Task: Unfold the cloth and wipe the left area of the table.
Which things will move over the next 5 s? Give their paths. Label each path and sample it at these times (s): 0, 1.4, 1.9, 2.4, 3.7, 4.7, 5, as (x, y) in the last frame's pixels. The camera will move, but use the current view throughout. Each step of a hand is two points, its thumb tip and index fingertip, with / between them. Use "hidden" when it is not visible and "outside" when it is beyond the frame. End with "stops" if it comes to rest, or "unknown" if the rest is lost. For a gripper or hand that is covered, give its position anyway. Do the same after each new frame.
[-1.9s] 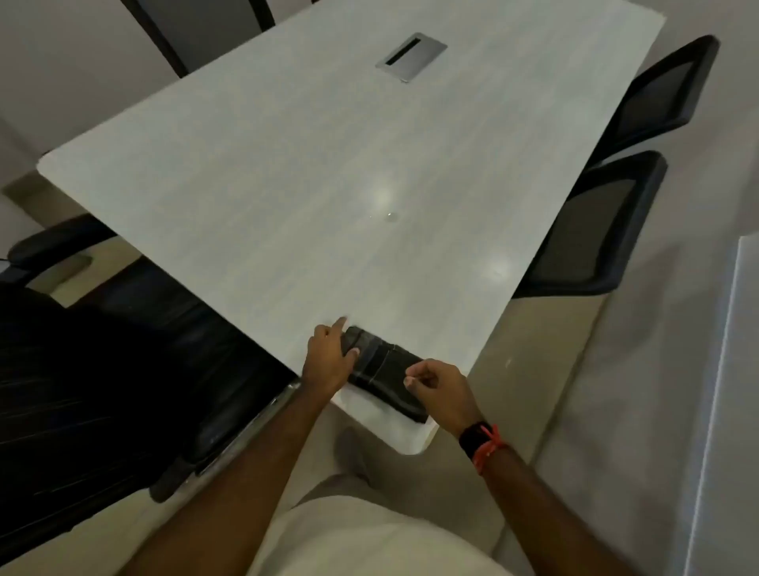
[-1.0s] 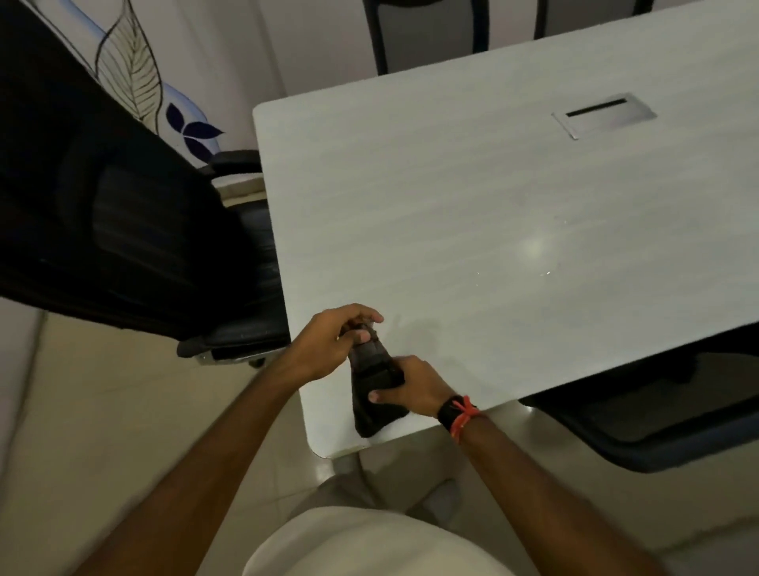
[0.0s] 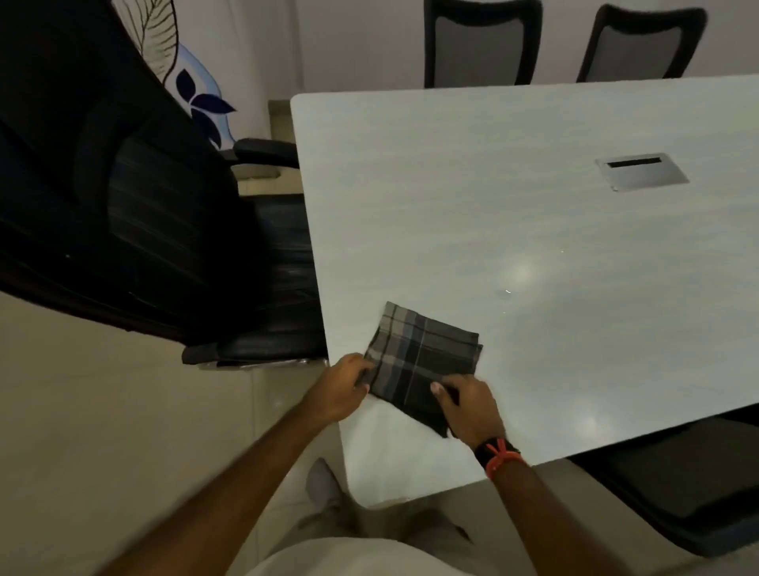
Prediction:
dark plaid cloth: (422, 362) (397, 244) (353, 254) (399, 284) (386, 292) (441, 355) (423, 384)
left hand: (365, 388)/(373, 370) (363, 371)/(339, 356) (363, 373)/(337, 355) (364, 374)/(340, 356) (363, 373)/(338, 356) (340, 413)/(337, 381) (342, 412)/(337, 383)
right hand: (429, 383)/(435, 391) (365, 241)/(381, 220) (319, 258)/(325, 231) (366, 286)/(375, 257) (353, 295)/(364, 267) (409, 350)/(426, 320) (388, 383)/(402, 348)

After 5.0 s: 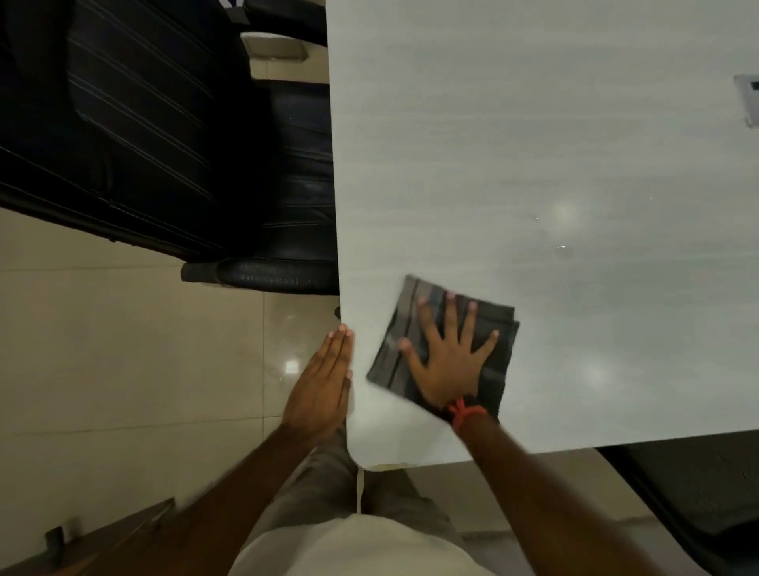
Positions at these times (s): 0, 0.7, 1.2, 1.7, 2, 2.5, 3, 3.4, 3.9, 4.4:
dark plaid cloth: (446, 348) (490, 362) (486, 323) (456, 290) (501, 342) (497, 397) (525, 396) (511, 366) (539, 301) (532, 211)
left hand: (349, 368)/(347, 333) (349, 369)/(346, 334) (347, 371)/(346, 334) (346, 371)/(345, 333) (346, 368)/(345, 333) (347, 370)/(346, 333) (408, 351)/(401, 313) (438, 307)/(419, 274) (435, 293)/(420, 261) (435, 293)/(419, 261)
right hand: (404, 341)/(427, 302) (447, 351)/(473, 314) (447, 306)/(478, 279) (419, 281)/(436, 251) (469, 332)/(471, 297) (467, 390)/(471, 353) (498, 380)/(512, 348) (479, 358)/(485, 321) (505, 294)/(508, 260) (504, 203)/(505, 174)

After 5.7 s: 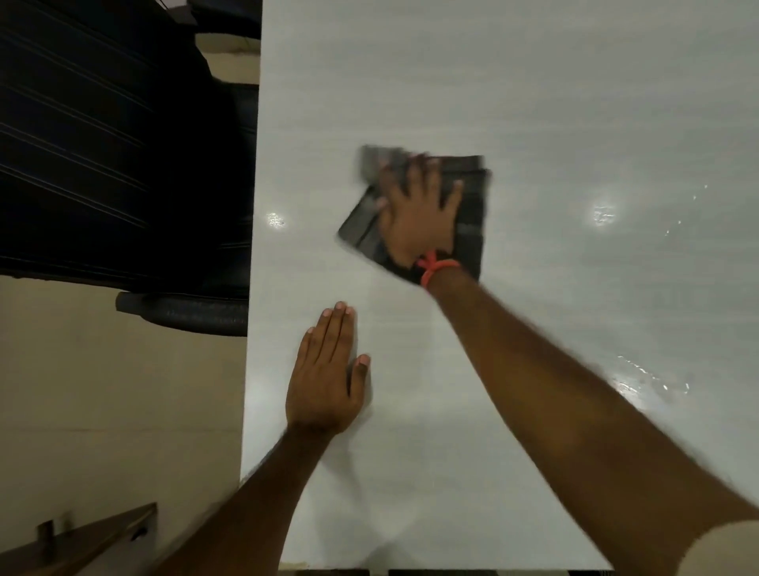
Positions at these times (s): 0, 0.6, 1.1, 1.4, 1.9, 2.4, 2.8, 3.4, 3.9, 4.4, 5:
dark plaid cloth: (419, 215) (402, 222) (479, 197) (524, 252) (538, 246) (565, 225) (539, 356) (613, 482) (700, 480) (705, 441) (664, 424)
left hand: (361, 356)/(346, 314) (361, 356)/(345, 313) (361, 356)/(345, 313) (359, 354)/(344, 313) (359, 355)/(344, 314) (359, 355)/(343, 313) (359, 356)/(344, 313) (389, 413)/(370, 361) (464, 477)/(444, 417) (534, 381)/(497, 330) (531, 362)/(501, 318)
right hand: (385, 205)/(390, 171) (360, 215)/(364, 182) (438, 184)/(453, 155) (487, 238)/(496, 205) (500, 233)/(510, 200) (531, 206)/(551, 179) (500, 339)/(512, 299) (588, 445)/(621, 421) (684, 437)/(719, 425) (673, 406)/(703, 378) (623, 398)/(636, 358)

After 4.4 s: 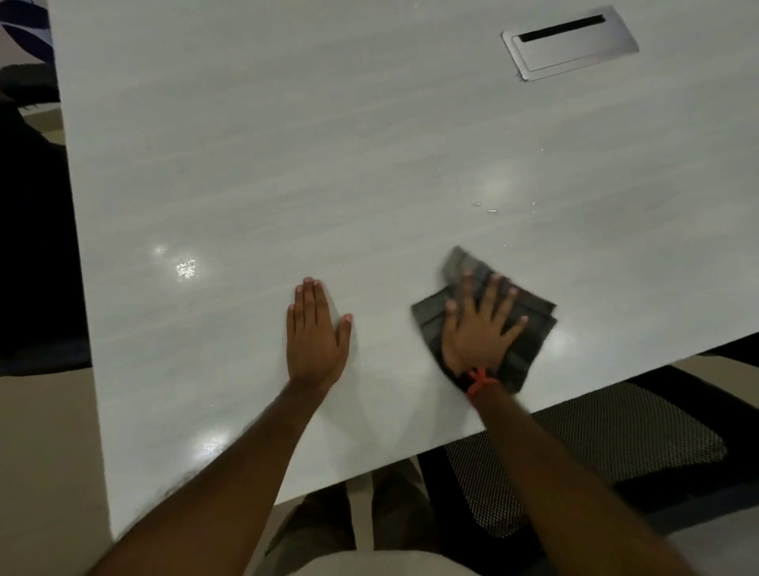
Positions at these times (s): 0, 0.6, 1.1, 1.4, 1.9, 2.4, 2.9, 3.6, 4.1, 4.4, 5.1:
dark plaid cloth: (484, 322) (457, 320) (424, 253) (445, 206) (459, 160) (422, 142) (400, 139) (359, 194) (389, 209) (428, 253) (350, 219)
right hand: (453, 303)/(474, 276) (423, 310)/(428, 276) (391, 252)/(387, 219) (415, 193)/(426, 171) (427, 142)/(442, 124) (391, 123)/(400, 109) (364, 129)/(373, 107) (328, 197)/(321, 171) (358, 206)/(348, 186) (389, 250)/(397, 222) (314, 216)/(313, 189)

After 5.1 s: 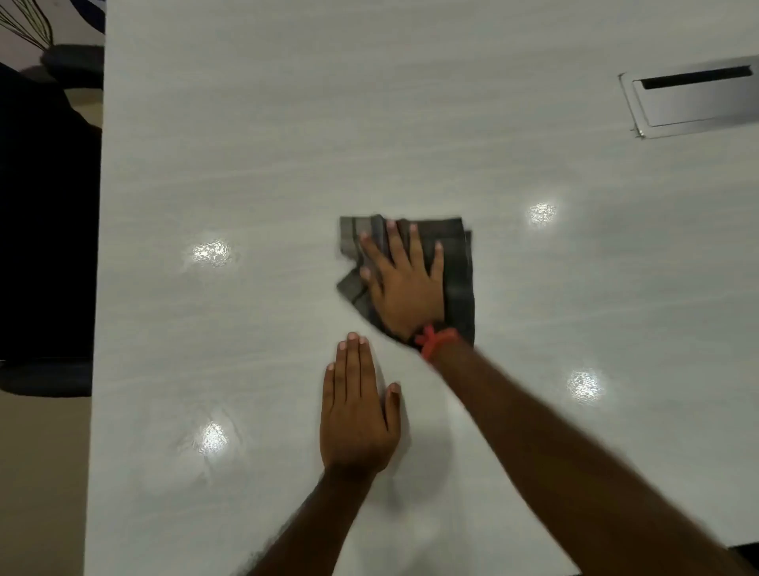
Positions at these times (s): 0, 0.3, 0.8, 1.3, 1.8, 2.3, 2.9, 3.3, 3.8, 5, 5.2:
dark plaid cloth: (408, 279) (557, 257) (461, 276) (421, 235) (438, 250) (488, 304) (521, 439) (557, 437) (598, 438) (706, 485) (751, 383)
left hand: (389, 385)/(358, 345) (387, 385)/(358, 345) (378, 384)/(357, 345) (381, 384)/(357, 345) (380, 384)/(357, 344) (381, 386)/(357, 346) (382, 391)/(355, 352) (409, 462)/(378, 421) (424, 468)/(395, 426) (542, 454)/(505, 411) (552, 417)/(516, 372)
right hand: (367, 271)/(370, 237) (523, 244)/(530, 215) (420, 263)/(428, 231) (386, 225)/(390, 195) (401, 248)/(395, 214) (451, 302)/(448, 260) (482, 444)/(472, 397) (515, 429)/(521, 382) (554, 422)/(567, 379) (655, 486)/(643, 435) (702, 368)/(706, 329)

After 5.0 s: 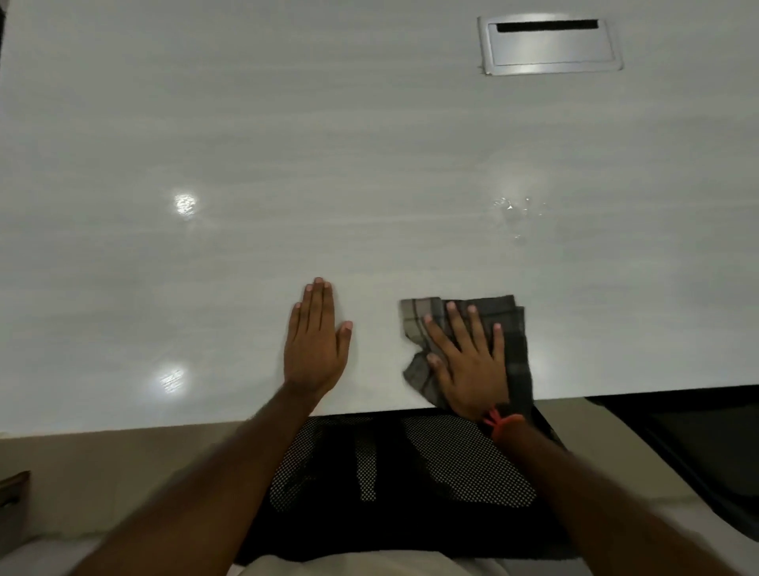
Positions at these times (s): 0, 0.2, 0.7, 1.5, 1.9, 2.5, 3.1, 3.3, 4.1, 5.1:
dark plaid cloth: (468, 355) (525, 282) (518, 205) (455, 127) (370, 139) (453, 225) (489, 193) (543, 131) (493, 327) (628, 339)
left hand: (343, 323)/(322, 289) (356, 295)/(336, 259) (349, 236)/(331, 204) (349, 238)/(332, 204) (349, 237)/(332, 203) (349, 237)/(332, 204) (349, 236)/(333, 203) (350, 237)/(333, 202) (350, 237)/(331, 205) (522, 313)/(501, 272)
right hand: (432, 356)/(432, 317) (488, 267)/(503, 239) (490, 183)/(509, 163) (425, 115)/(430, 89) (342, 139)/(335, 114) (419, 226)/(417, 190) (457, 194)/(455, 163) (508, 114)/(525, 90) (461, 327)/(459, 290) (593, 330)/(594, 294)

